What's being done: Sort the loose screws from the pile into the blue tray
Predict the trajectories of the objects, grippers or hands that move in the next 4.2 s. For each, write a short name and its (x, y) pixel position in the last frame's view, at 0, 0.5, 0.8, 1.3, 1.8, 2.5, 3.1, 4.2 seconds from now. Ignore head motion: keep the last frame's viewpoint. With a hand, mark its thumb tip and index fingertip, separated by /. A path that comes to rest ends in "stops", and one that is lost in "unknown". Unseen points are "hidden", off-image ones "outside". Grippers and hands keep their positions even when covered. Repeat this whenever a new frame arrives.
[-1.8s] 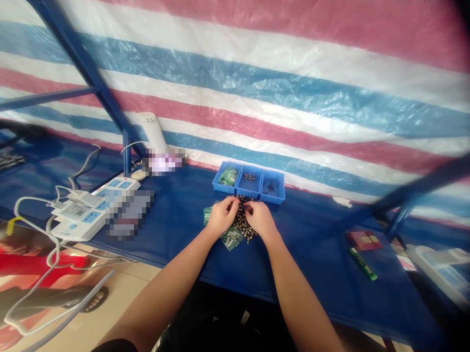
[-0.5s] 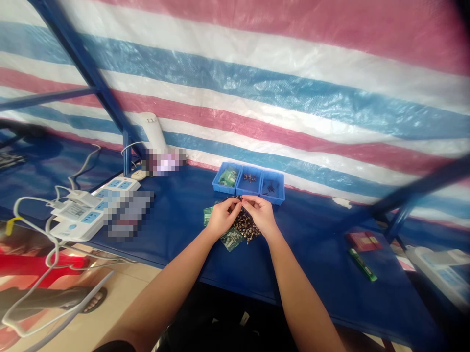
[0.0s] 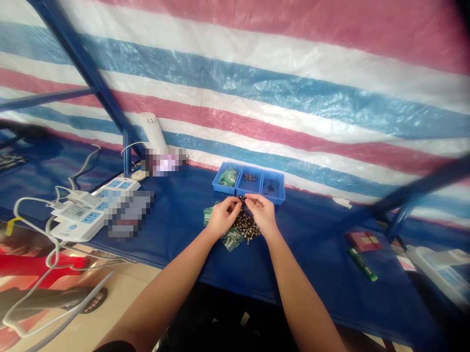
right hand: (247, 200)/(246, 196) (246, 202)/(244, 198) (246, 210)/(244, 207) (244, 212)/(242, 213) (245, 214)/(240, 209) (242, 212)/(239, 212) (244, 212)/(239, 207) (244, 202)/(244, 202)

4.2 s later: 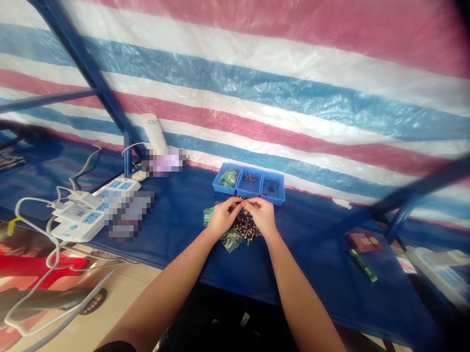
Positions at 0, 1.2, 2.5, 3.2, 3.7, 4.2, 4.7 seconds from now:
right hand: (244, 202)/(244, 202) (244, 201)/(242, 198) (243, 202)/(240, 198) (241, 204)/(240, 198) (255, 196)/(254, 196) (250, 208)/(248, 205) (255, 200)/(252, 194)

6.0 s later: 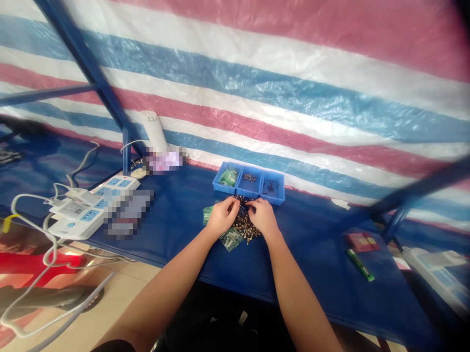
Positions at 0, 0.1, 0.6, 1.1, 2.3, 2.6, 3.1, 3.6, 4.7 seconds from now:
right hand: (252, 208)/(246, 205) (251, 209)/(246, 207) (249, 201)/(245, 194) (246, 200)/(247, 199) (245, 201)/(243, 199) (244, 202)/(242, 199) (244, 202)/(242, 199) (249, 200)/(247, 198) (259, 206)/(258, 205)

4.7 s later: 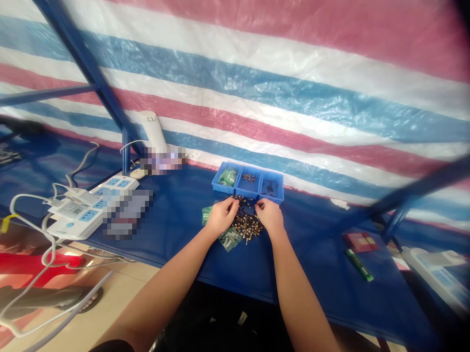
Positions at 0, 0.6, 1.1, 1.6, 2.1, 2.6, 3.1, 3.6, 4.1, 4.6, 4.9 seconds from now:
left hand: (238, 202)/(236, 210) (238, 203)/(236, 210) (241, 205)/(243, 202) (238, 203)/(239, 199) (237, 201)/(238, 204) (237, 202)/(238, 204) (236, 201)/(237, 207) (237, 203)/(239, 201) (236, 201)/(238, 204) stops
right hand: (258, 205)/(256, 205) (262, 205)/(262, 206) (245, 206)/(244, 207) (241, 206)/(238, 201) stops

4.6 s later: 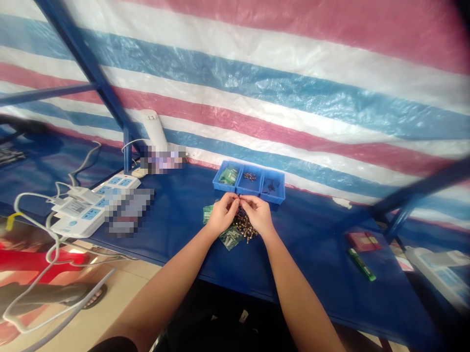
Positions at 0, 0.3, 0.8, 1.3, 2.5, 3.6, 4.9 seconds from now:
right hand: (242, 201)/(239, 197) (240, 203)/(238, 198) (239, 203)/(237, 198) (239, 203)/(236, 199) (251, 204)/(249, 199) (242, 201)/(241, 198) (240, 202)/(239, 197)

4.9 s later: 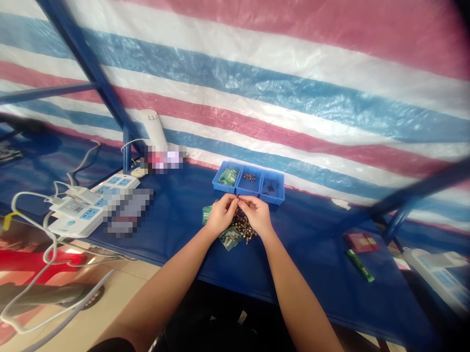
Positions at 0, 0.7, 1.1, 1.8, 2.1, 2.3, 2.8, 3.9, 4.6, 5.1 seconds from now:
small bunch of dark screws: (238, 198) (237, 198) (237, 198) (238, 197) (237, 197) (237, 197) (238, 198) (219, 198) hidden hidden
left hand: (237, 201)/(238, 203) (236, 200)/(236, 205) (236, 200)/(237, 204) (237, 201)/(238, 200) (235, 200)/(237, 203) (236, 201)/(238, 202) (236, 201)/(237, 204) (225, 196)/(224, 193) (231, 197)/(231, 192) (236, 199)/(234, 199)
right hand: (240, 203)/(238, 198) (238, 204)/(237, 198) (238, 204)/(237, 199) (241, 202)/(239, 197) (239, 203)/(238, 197) (240, 203)/(239, 197) (240, 203)/(238, 198) (237, 211)/(234, 207) (249, 198)/(247, 192) (248, 198)/(248, 194)

